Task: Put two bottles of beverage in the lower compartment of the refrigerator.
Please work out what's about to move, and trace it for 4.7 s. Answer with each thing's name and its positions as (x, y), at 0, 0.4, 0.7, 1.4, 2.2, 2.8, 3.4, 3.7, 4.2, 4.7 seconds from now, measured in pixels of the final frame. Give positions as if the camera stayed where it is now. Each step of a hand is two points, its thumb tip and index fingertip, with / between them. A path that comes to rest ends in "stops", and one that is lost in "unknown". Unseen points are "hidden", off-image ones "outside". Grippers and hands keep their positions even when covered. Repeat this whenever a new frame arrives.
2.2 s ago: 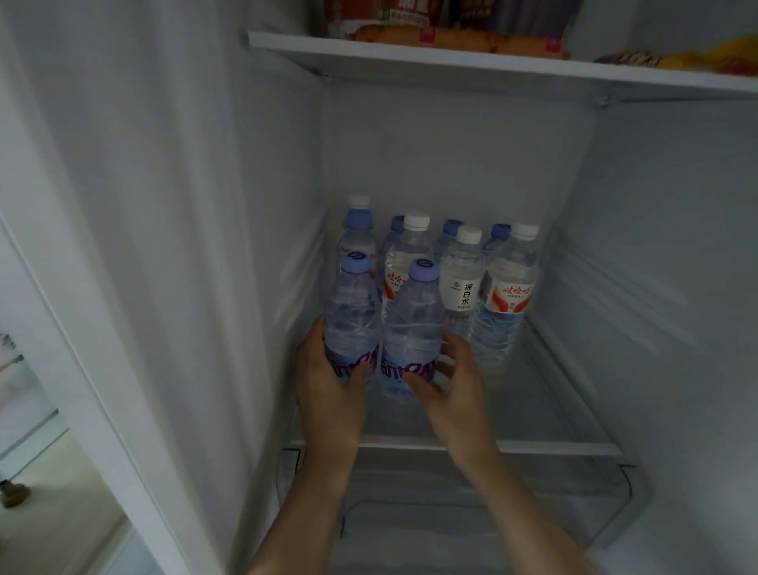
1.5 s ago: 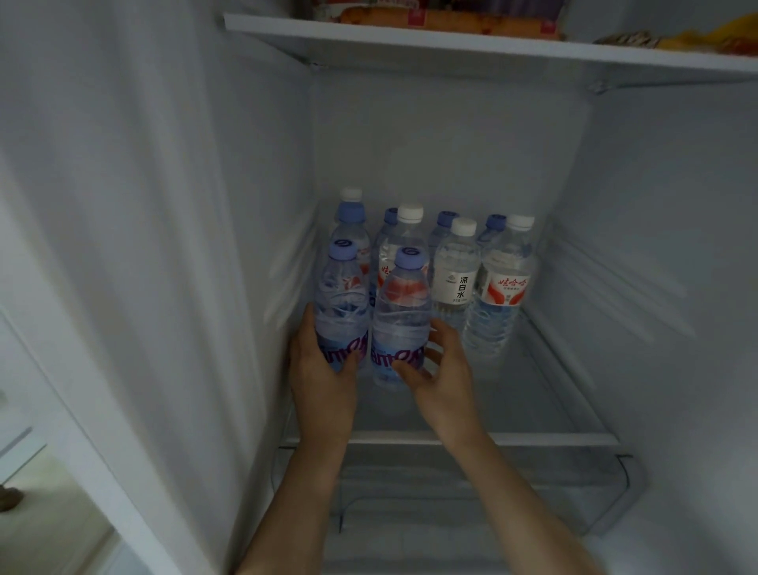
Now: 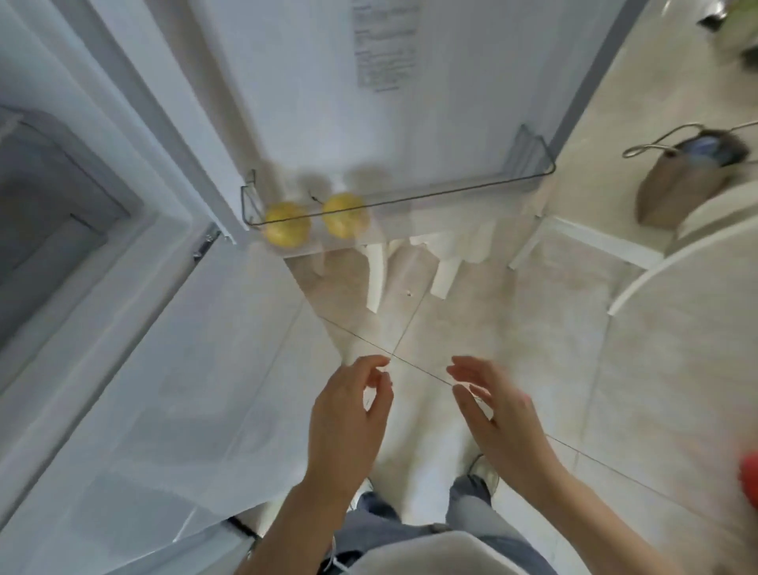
white plastic bag with red print: hidden hidden (405, 41) (405, 41) (405, 41) (405, 41) (405, 41) (384, 48) stops
left hand: (387, 377)/(390, 362) (582, 370)/(583, 360) (648, 335)/(648, 325) (619, 163)/(619, 160) (564, 94)/(559, 97) (476, 51)/(476, 51) (413, 36)/(409, 33) (385, 47)/(376, 46) (350, 46)/(345, 38) (350, 46)/(344, 30)
right hand: (457, 387)/(453, 362) (652, 399)/(646, 372) (718, 356)/(714, 331) (690, 153)/(683, 143) (599, 56)/(588, 51) (505, 14)/(492, 12) (419, 4)/outside (415, 40)/(384, 32) (409, 32)/(380, 12) (412, 28)/(392, 24)

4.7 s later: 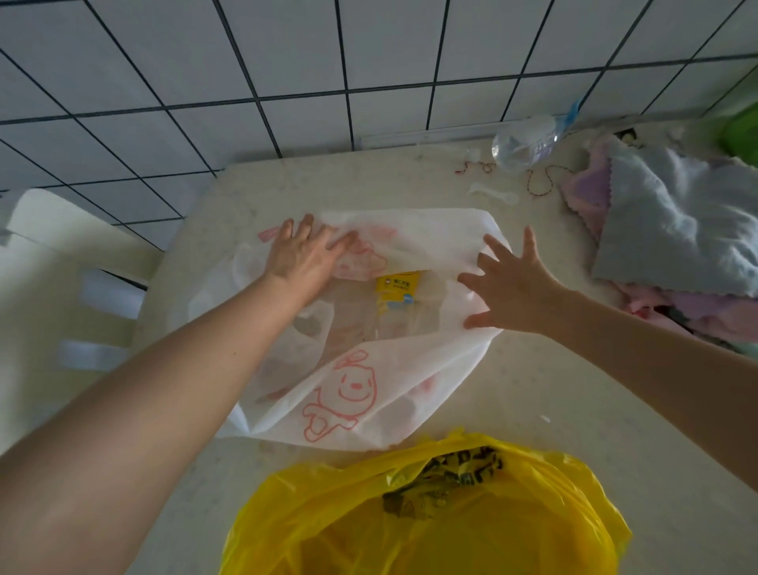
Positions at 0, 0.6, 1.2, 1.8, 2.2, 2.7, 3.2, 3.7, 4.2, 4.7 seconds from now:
yellow beverage bottle: (397, 293) (397, 293) (397, 293) (373, 328) (369, 344) (366, 334) (318, 322) (141, 529) hidden hidden
clear white-capped bottle with red label: hidden hidden hidden hidden hidden hidden (394, 354) (386, 396) outside outside
left hand: (324, 260)/(353, 222) (355, 325)/(353, 310) (397, 323)/(362, 309) (370, 359)/(344, 343) (354, 404)/(353, 372) (367, 346)/(345, 317) (348, 335)/(293, 280) (273, 422)/(174, 377) outside outside
right hand: (461, 322)/(458, 272) (469, 331)/(480, 295) (430, 363)/(417, 346) (432, 362)/(412, 360) (423, 369)/(403, 359) (410, 357)/(399, 360) (399, 377)/(405, 322) (362, 452)/(404, 355) outside outside

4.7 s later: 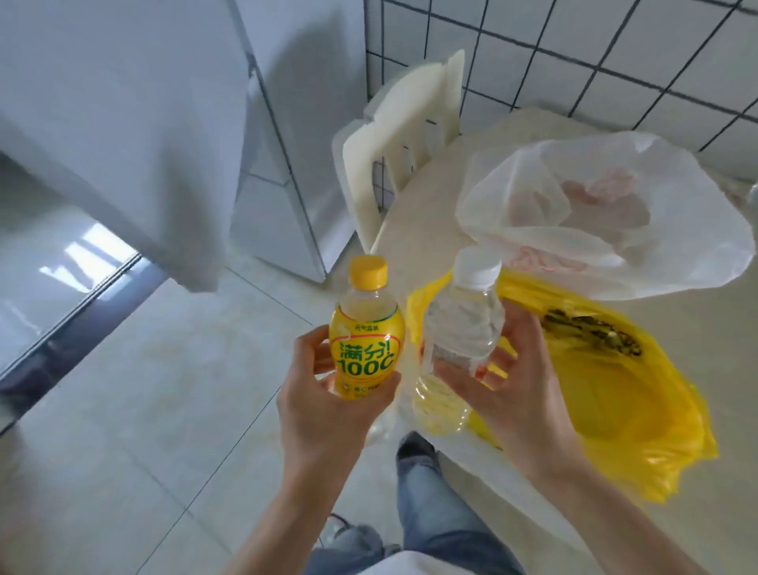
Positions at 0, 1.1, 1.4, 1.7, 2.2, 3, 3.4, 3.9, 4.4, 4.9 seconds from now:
yellow beverage bottle: (366, 353) outside outside outside outside outside outside outside outside outside
clear white-capped bottle with red label: (459, 341) (25, 501) outside outside outside (43, 34) outside outside outside outside
left hand: (399, 381)/(348, 337) outside outside outside outside outside outside outside outside outside
right hand: (430, 372)/(474, 304) outside outside outside outside outside outside outside outside outside

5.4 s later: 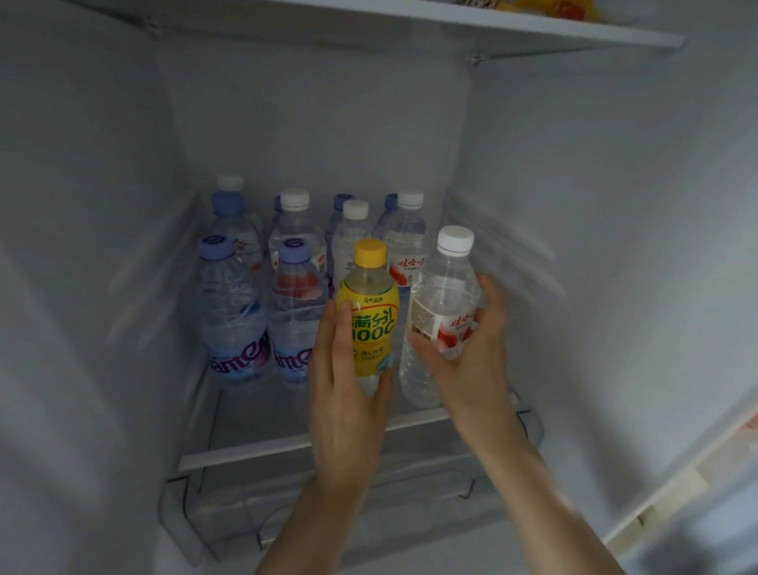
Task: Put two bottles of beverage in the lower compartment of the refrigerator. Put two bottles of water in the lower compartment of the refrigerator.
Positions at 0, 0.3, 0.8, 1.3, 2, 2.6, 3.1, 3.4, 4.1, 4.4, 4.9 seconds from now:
yellow beverage bottle: (367, 318) (368, 317) (372, 300) (367, 296) (362, 288) (362, 288) (362, 288) hidden hidden hidden hidden
clear white-capped bottle with red label: (442, 318) (440, 318) (429, 307) (420, 292) (411, 283) (411, 283) (411, 283) hidden hidden hidden hidden
left hand: (389, 367)/(338, 302) (374, 391)/(375, 313) (362, 378)/(386, 297) (375, 370)/(382, 295) (373, 387)/(373, 309) (402, 561)/(404, 522) outside unknown
right hand: (407, 334)/(465, 272) (419, 379)/(488, 308) (408, 370)/(446, 310) (402, 349)/(442, 296) (406, 352)/(439, 306) (470, 549)/(495, 494) outside unknown

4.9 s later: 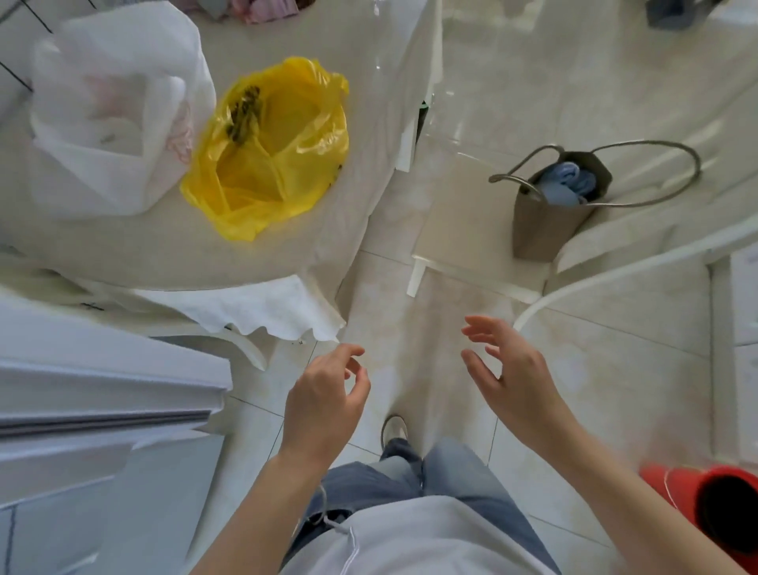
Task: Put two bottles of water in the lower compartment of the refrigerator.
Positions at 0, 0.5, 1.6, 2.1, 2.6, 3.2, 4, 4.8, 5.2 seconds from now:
white plastic bag with red print: (118, 113) (118, 113) (118, 113) (118, 113) (139, 105) (137, 117) (120, 143) (95, 126) (98, 133)
left hand: (363, 369)/(364, 351) (329, 232)/(328, 224) (151, 100)/(148, 105) (134, 94)/(126, 105) (140, 168)/(127, 144) (72, 219)/(62, 206) (62, 231)/(35, 232) (100, 158)/(46, 151) (89, 159)/(55, 169)
right hand: (466, 354)/(467, 321) (414, 197)/(405, 174) (208, 59)/(195, 50) (141, 49)/(123, 40) (130, 100)/(70, 87) (106, 119)/(91, 133) (68, 117)/(34, 121) (122, 151)/(67, 140) (139, 157)/(94, 153)

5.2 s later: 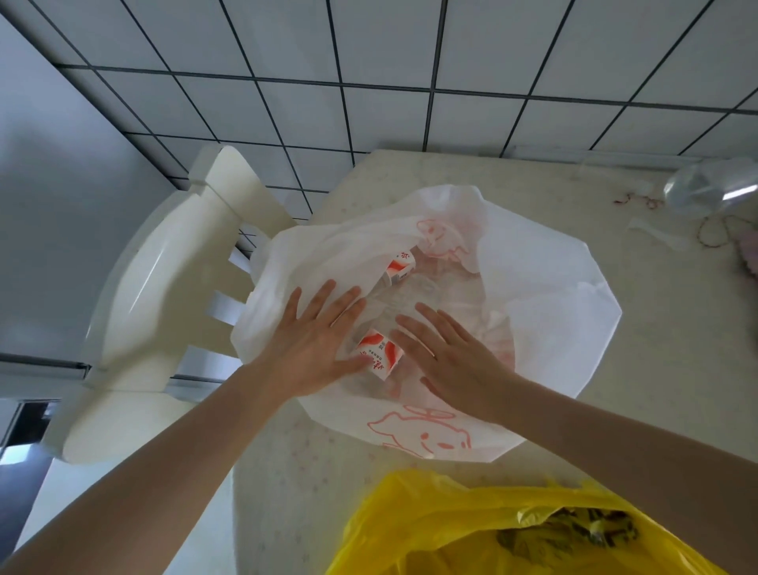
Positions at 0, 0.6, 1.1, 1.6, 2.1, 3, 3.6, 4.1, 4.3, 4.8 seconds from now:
clear white-capped water bottle with red label: (397, 270) (397, 270) (396, 261) (399, 279) (392, 270) outside hidden hidden hidden hidden
clear white-capped water bottle with red label: (383, 349) (383, 349) (441, 338) (464, 321) (547, 384) hidden hidden hidden hidden hidden
left hand: (370, 358)/(360, 295) (371, 282)/(364, 240) (377, 276)/(382, 239) (404, 294)/(391, 260) (416, 295)/(374, 258) outside unknown
right hand: (419, 380)/(397, 333) (433, 370)/(405, 334) (473, 359)/(451, 315) (451, 348)/(459, 306) (462, 357)/(497, 287) outside unknown

